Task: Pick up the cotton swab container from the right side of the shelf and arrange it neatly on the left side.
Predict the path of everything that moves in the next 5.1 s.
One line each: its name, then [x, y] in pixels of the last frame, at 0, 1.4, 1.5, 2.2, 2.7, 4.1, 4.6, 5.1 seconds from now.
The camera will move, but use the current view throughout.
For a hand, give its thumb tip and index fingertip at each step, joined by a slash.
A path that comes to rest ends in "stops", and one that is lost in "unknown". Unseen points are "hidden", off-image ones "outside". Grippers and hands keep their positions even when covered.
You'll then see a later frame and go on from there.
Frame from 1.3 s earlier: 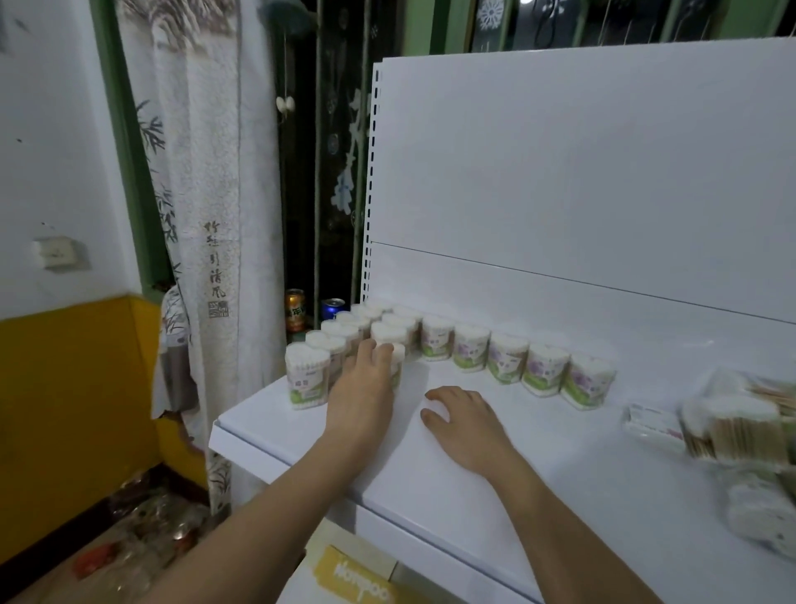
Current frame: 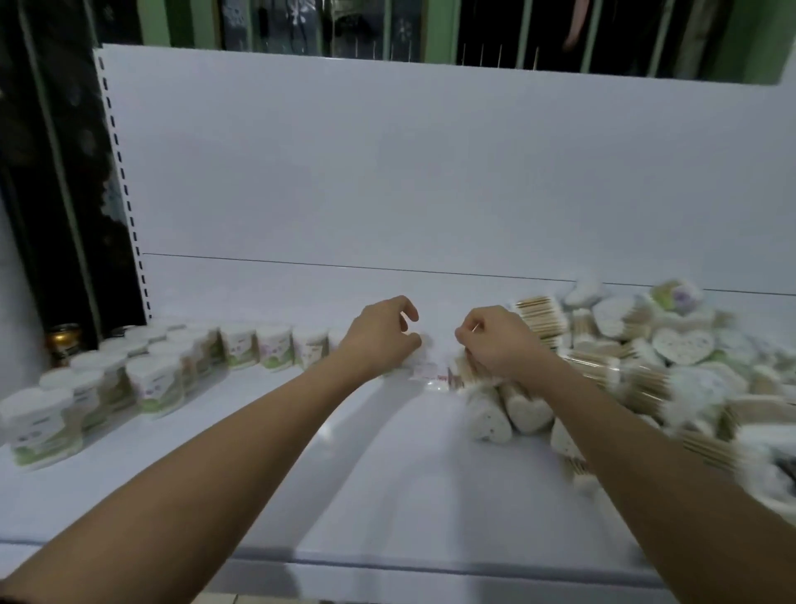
heart-shaped cotton swab container: hidden [389, 358] [376, 360] [183, 420] [132, 414] [139, 396] stops
heart-shaped cotton swab container: [488, 417] [488, 417] [488, 417] [488, 417] [488, 417] [488, 417] [492, 413] [400, 397]
left hand: [415, 333]/[417, 318] [369, 361]/[379, 340] [347, 350]/[355, 335] [187, 420]/[188, 382] [81, 427]/[128, 385] [470, 404]/[469, 373] [506, 427]/[496, 393] [402, 366]/[420, 385]
right hand: [459, 329]/[460, 341] [389, 382]/[395, 356] [366, 385]/[384, 359] [226, 454]/[250, 407] [223, 433]/[238, 416] [504, 386]/[510, 399] [523, 399]/[531, 416] [392, 417]/[411, 395]

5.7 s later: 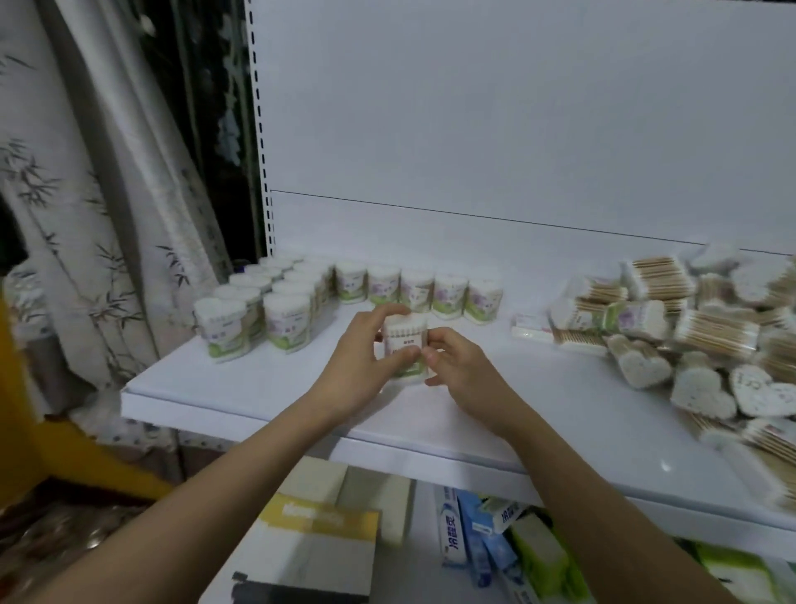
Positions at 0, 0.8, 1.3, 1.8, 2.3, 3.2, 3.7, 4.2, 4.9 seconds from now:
heart-shaped cotton swab container: [405, 345] [281, 338] [268, 332] [269, 342] stops
heart-shaped cotton swab container: [718, 334] [718, 334] [718, 334] [718, 334] [703, 315] [677, 280] [461, 272] [430, 300] [385, 296]
left hand: [417, 346]/[410, 309] [276, 354]/[274, 320] [283, 366]/[282, 317] [380, 363]/[382, 349] [563, 320]/[565, 310] [680, 280]/[683, 265] [452, 266]/[476, 266] [433, 287]/[426, 265] [385, 312]/[382, 276]
right hand: [425, 346]/[413, 343] [362, 359]/[355, 356] [365, 360]/[355, 360] [407, 353]/[395, 359] [592, 314]/[605, 334] [735, 221]/[723, 225] [478, 266]/[468, 266] [432, 308]/[442, 290] [416, 340]/[412, 325]

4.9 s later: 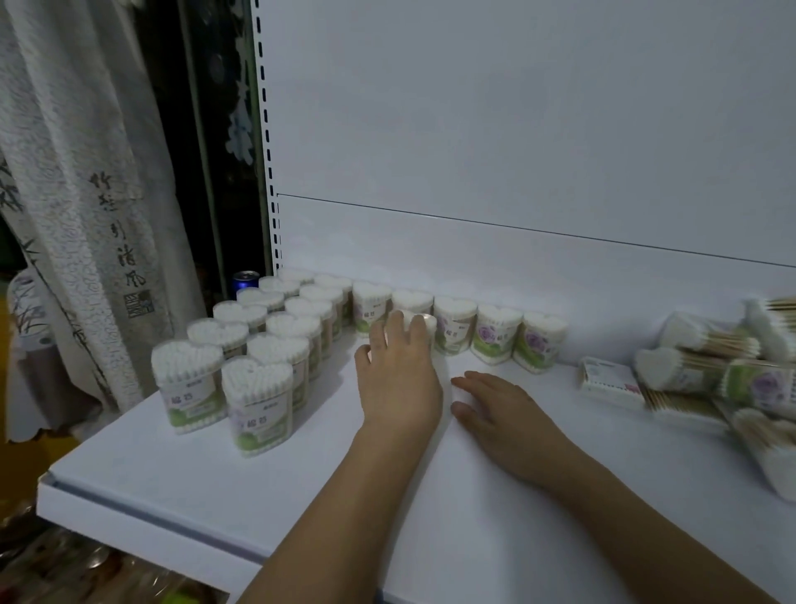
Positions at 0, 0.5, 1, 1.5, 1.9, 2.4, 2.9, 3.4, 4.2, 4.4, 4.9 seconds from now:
heart-shaped cotton swab container: [417, 334] [376, 321] [358, 318] [364, 312] stops
heart-shaped cotton swab container: hidden hidden hidden hidden hidden outside outside [610, 320] [389, 330] [377, 338] [351, 327]
left hand: [416, 359]/[414, 310] [401, 348]/[381, 301] [386, 344]/[367, 291] [481, 357]/[485, 333] [709, 344]/[717, 320] outside [792, 285]/outside [607, 284]/[611, 281] [400, 341]/[394, 317] [365, 367]/[382, 334] [374, 370]/[359, 328]
right hand: [457, 398]/[450, 373] [448, 405]/[449, 369] [446, 406]/[447, 370] [495, 359]/[492, 363] [773, 332]/[782, 352] outside outside [651, 312]/[630, 288] [452, 390]/[436, 369] [451, 394]/[436, 376] [450, 396]/[433, 380]

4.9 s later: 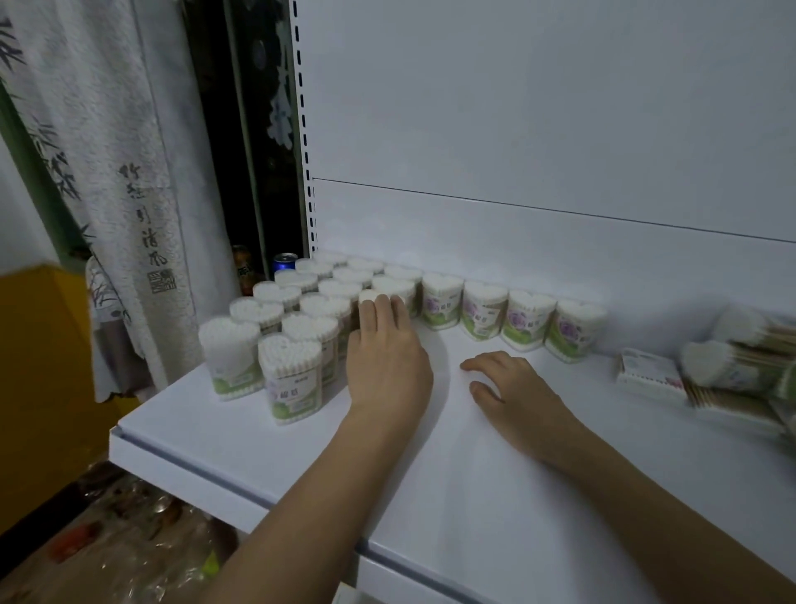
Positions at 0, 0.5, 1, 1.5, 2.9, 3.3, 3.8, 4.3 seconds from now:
heart-shaped cotton swab container: hidden hidden hidden outside [511, 379] [413, 354] [372, 333] [365, 327]
left hand: [400, 351]/[387, 310] [425, 343]/[422, 311] [651, 405]/[664, 397] outside [533, 384]/[519, 338] [415, 366]/[402, 325] [389, 394]/[384, 332] [384, 402]/[370, 335]
right hand: [475, 380]/[459, 363] [469, 376]/[458, 363] [724, 417]/[719, 437] outside [534, 409]/[533, 400] [468, 370]/[460, 358] [460, 379]/[459, 357] [461, 382]/[459, 361]

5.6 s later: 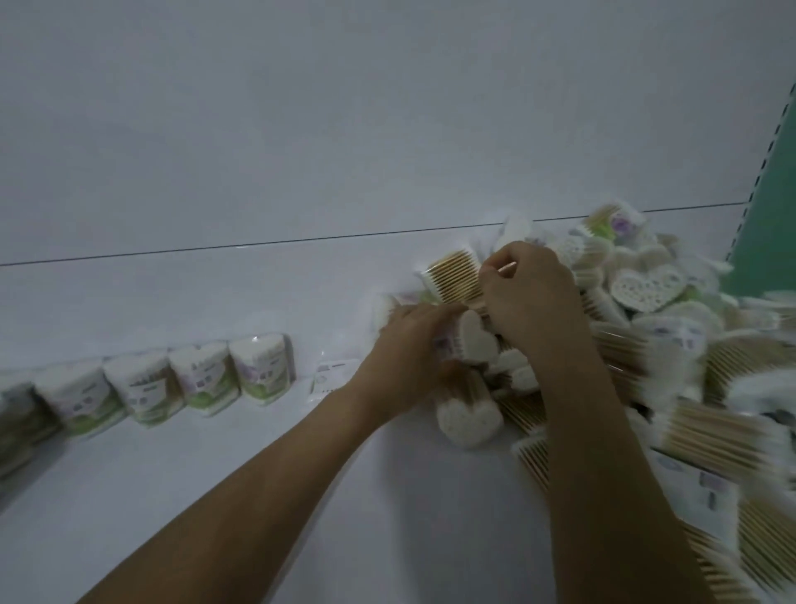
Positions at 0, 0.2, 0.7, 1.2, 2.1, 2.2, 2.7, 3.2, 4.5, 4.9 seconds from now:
heart-shaped cotton swab container: [458, 338] [429, 303] [220, 352] [168, 446] outside outside outside stops
heart-shaped cotton swab container: [602, 433] [602, 433] [602, 433] [602, 433] [602, 433] [602, 433] [602, 433] [602, 433] [504, 453] outside
left hand: [478, 369]/[469, 311] [439, 312]/[420, 253] [186, 341]/[186, 319] [143, 468]/[122, 416] outside outside outside [490, 448]/[492, 405] [480, 397]/[448, 402] outside
right hand: [492, 260]/[483, 267] [480, 231]/[466, 234] [184, 398]/[214, 349] [110, 531]/[130, 447] [45, 564]/[52, 514] [40, 565]/[48, 515] [85, 501]/[75, 518] [528, 352]/[528, 377] [522, 454]/[523, 427] outside

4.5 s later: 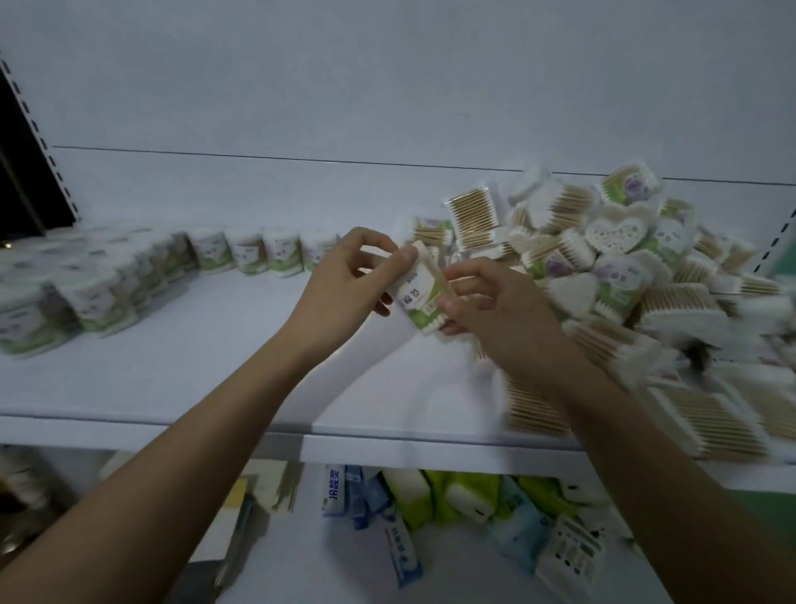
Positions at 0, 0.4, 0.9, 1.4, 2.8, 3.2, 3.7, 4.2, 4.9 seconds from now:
heart-shaped cotton swab container: [422, 288] [180, 317] [65, 320] [64, 308] hidden hidden hidden [66, 322] [66, 322]
heart-shaped cotton swab container: [619, 286] [619, 286] [619, 286] [619, 286] [619, 286] [623, 299] [554, 285] [355, 268] [211, 262]
left hand: [409, 248]/[399, 256] [183, 308]/[165, 280] [55, 336]/[44, 310] [54, 326]/[52, 301] [644, 361]/[608, 310] [638, 267]/[620, 305] [552, 224]/[565, 269] [355, 255]/[336, 231] [199, 275]/[185, 250]
right hand: [439, 297]/[441, 280] [221, 326]/[220, 316] [153, 349]/[169, 328] [148, 345]/[163, 327] [702, 314]/[698, 337] [695, 322]/[689, 304] [561, 305]/[587, 257] [326, 284]/[367, 248] [238, 292]/[244, 285]

